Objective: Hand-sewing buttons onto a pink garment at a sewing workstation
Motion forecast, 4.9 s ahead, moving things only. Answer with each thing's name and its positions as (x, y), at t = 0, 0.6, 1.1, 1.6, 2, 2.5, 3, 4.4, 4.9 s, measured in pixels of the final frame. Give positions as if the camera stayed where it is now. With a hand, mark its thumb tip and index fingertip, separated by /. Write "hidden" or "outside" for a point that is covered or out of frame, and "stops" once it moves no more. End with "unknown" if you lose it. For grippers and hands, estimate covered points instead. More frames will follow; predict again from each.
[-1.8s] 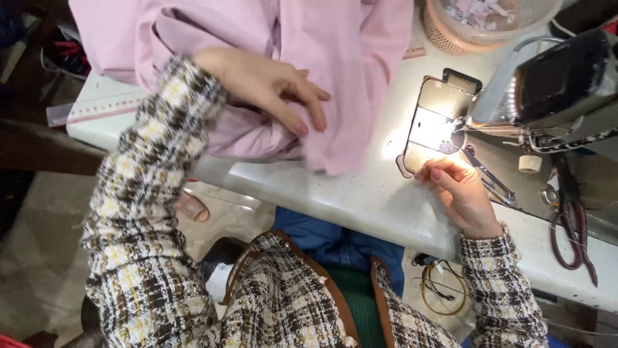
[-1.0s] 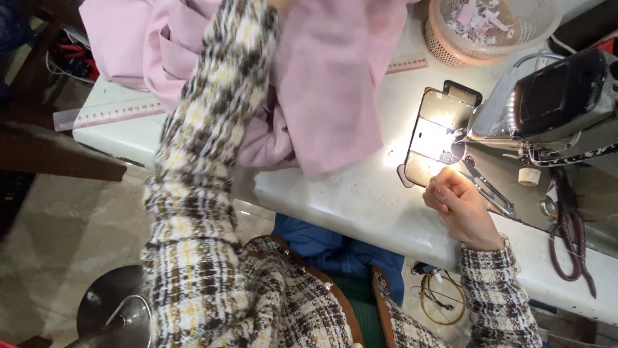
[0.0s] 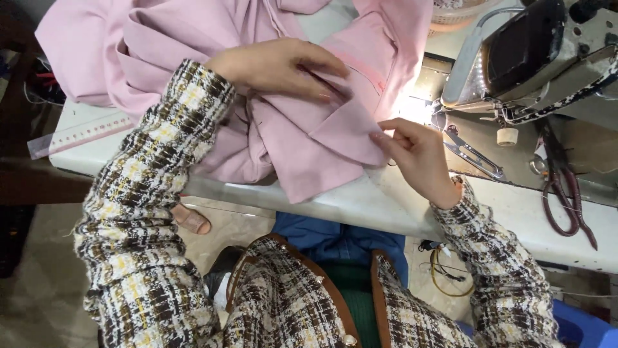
pink garment: (251, 97) (300, 54) (272, 132) (276, 125) (269, 122) (275, 129) (262, 129) (264, 119) (269, 114)
left hand: (338, 93)/(347, 74) (295, 32)/(294, 45) (309, 127)/(308, 139) (341, 131)/(329, 122) (316, 167)/(281, 144) (231, 41)/(217, 56) (273, 109)/(270, 104) (212, 25)/(242, 41) (234, 46)/(173, 21)
right hand: (373, 136)/(373, 132) (579, 32)/outside (499, 171)/(492, 167) (501, 198)/(489, 197) (484, 198)/(484, 188) (492, 185)/(494, 183) (455, 181)/(454, 181) (458, 160)/(456, 161) (457, 172)/(450, 171)

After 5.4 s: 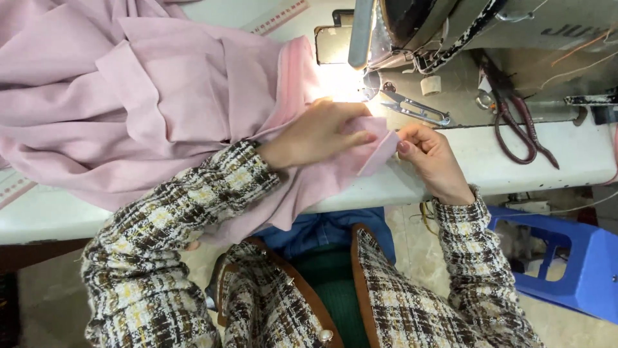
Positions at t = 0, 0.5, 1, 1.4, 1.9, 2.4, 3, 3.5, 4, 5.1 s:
pink garment: (169, 111) (183, 111) (186, 114) (186, 111) (184, 113) (184, 113) (184, 113) (188, 112) (194, 108) (195, 109)
left hand: (372, 140)/(375, 128) (359, 139)/(358, 140) (359, 135)/(355, 135) (359, 133)/(353, 138) (357, 133)/(353, 138) (359, 133)/(355, 139) (359, 131)/(353, 137) (361, 137)/(354, 138) (370, 133)/(334, 134) (369, 135)/(353, 144)
right hand: (393, 142)/(394, 144) (387, 122)/(382, 121) (383, 119)/(383, 120) (379, 132)/(379, 130) (379, 135)/(377, 135) (377, 134)/(377, 133) (374, 136)/(376, 132) (373, 135)/(373, 127) (461, 82)/(469, 100) (431, 108)/(448, 103)

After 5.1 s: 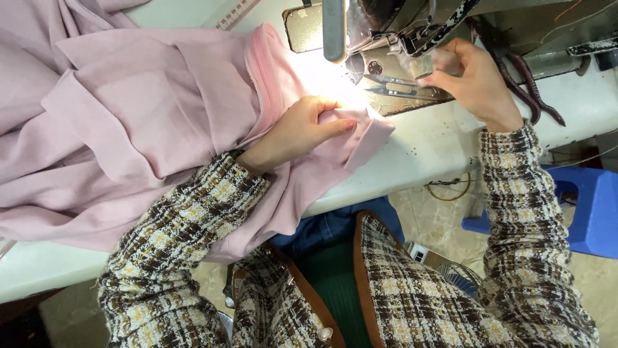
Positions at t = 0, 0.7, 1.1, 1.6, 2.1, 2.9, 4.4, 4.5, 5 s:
clear plastic bag of pink buttons: (433, 60) (435, 55) (420, 59) (420, 58) (425, 53) (422, 54) (415, 51) stops
left hand: (355, 121)/(339, 134) (354, 120)/(343, 133) (354, 120)/(337, 134) (353, 120)/(334, 133) (353, 119)/(330, 131) (352, 119)/(325, 131) (359, 111)/(362, 109) (358, 110)/(361, 111) (353, 98)/(326, 123)
right hand: (422, 76)/(441, 67) (439, 48)/(445, 68) (441, 50)/(451, 56) (450, 49)/(447, 61) (439, 49)/(469, 61) (442, 47)/(465, 75) (439, 38)/(443, 52) (439, 39)/(438, 47) (443, 33)/(443, 49)

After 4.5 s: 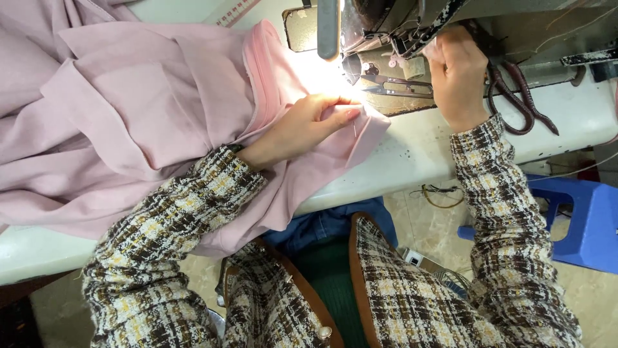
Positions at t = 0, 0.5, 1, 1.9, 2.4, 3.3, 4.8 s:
pink garment: (154, 121) (155, 122) (158, 107) (158, 107) (158, 107) (158, 107) (151, 113)
clear plastic bag of pink buttons: (415, 55) (416, 53) (423, 52) (432, 56) (427, 58) (433, 45) (452, 38)
left hand: (357, 110)/(360, 112) (352, 98)/(325, 122) (404, 77)/(392, 82) (383, 87)/(388, 91) (373, 80)/(390, 107) (366, 98)/(366, 90) (367, 125)/(351, 132)
right hand: (439, 45)/(437, 52) (443, 39)/(443, 55) (429, 48)/(432, 51) (439, 41)/(449, 53) (430, 50)/(442, 68) (443, 33)/(443, 40) (409, 87)/(419, 94)

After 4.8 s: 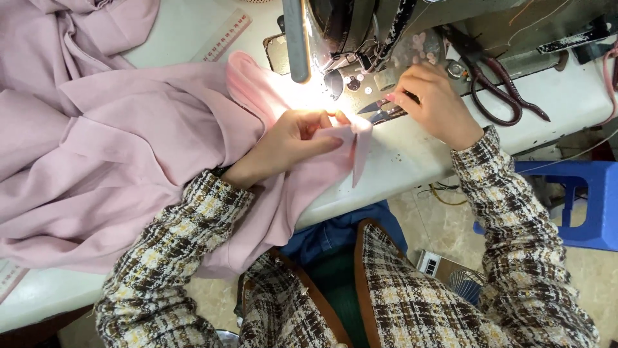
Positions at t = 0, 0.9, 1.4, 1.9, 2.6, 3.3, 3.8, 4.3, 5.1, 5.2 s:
small pink button: (390, 98) (378, 128) (352, 125) (351, 120) (339, 117) (339, 125) hidden hidden (340, 124) (342, 123)
left hand: (344, 141)/(329, 149) (339, 128)/(338, 130) (326, 117)/(325, 109) (326, 115)/(323, 105) (334, 118)/(333, 110) (332, 131)/(330, 134) (333, 131)/(335, 132) (330, 130)/(332, 131) (331, 126)/(315, 137) (327, 128)/(327, 132)
right hand: (388, 96)/(399, 101) (377, 121)/(384, 112) (355, 128)/(353, 118) (357, 123)/(352, 112) (340, 124)/(342, 113) (339, 132)/(340, 124) (347, 125)/(347, 116) (336, 131)/(336, 123) (611, 95)/(602, 68) (595, 93)/(577, 72)

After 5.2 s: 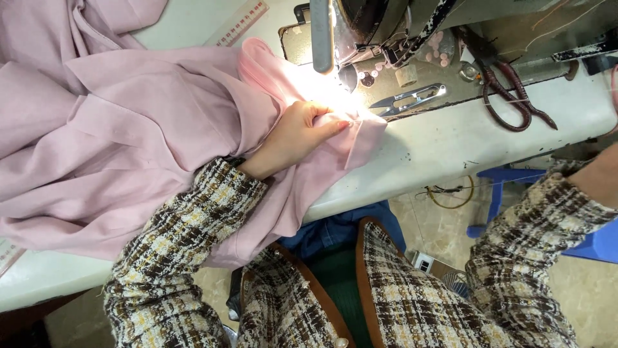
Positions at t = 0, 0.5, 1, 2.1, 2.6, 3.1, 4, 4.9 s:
threaded sewing needle: (353, 119) (354, 118) (493, 115) (363, 138) (359, 137) (357, 120) (365, 130) (434, 95)
left hand: (339, 126)/(338, 129) (341, 127)/(338, 131) (344, 121)/(322, 136) (340, 124)/(339, 126) (342, 122)/(339, 125) (341, 123)/(339, 124) (357, 137)/(355, 137) (352, 126)/(356, 128)
right hand: (607, 107)/(591, 85) (356, 129)/(360, 119) (516, 105)/(510, 108) (369, 144)/(372, 143) (363, 145)/(366, 147) (339, 155)/(367, 120) (367, 118)/(364, 118) (453, 84)/(440, 91)

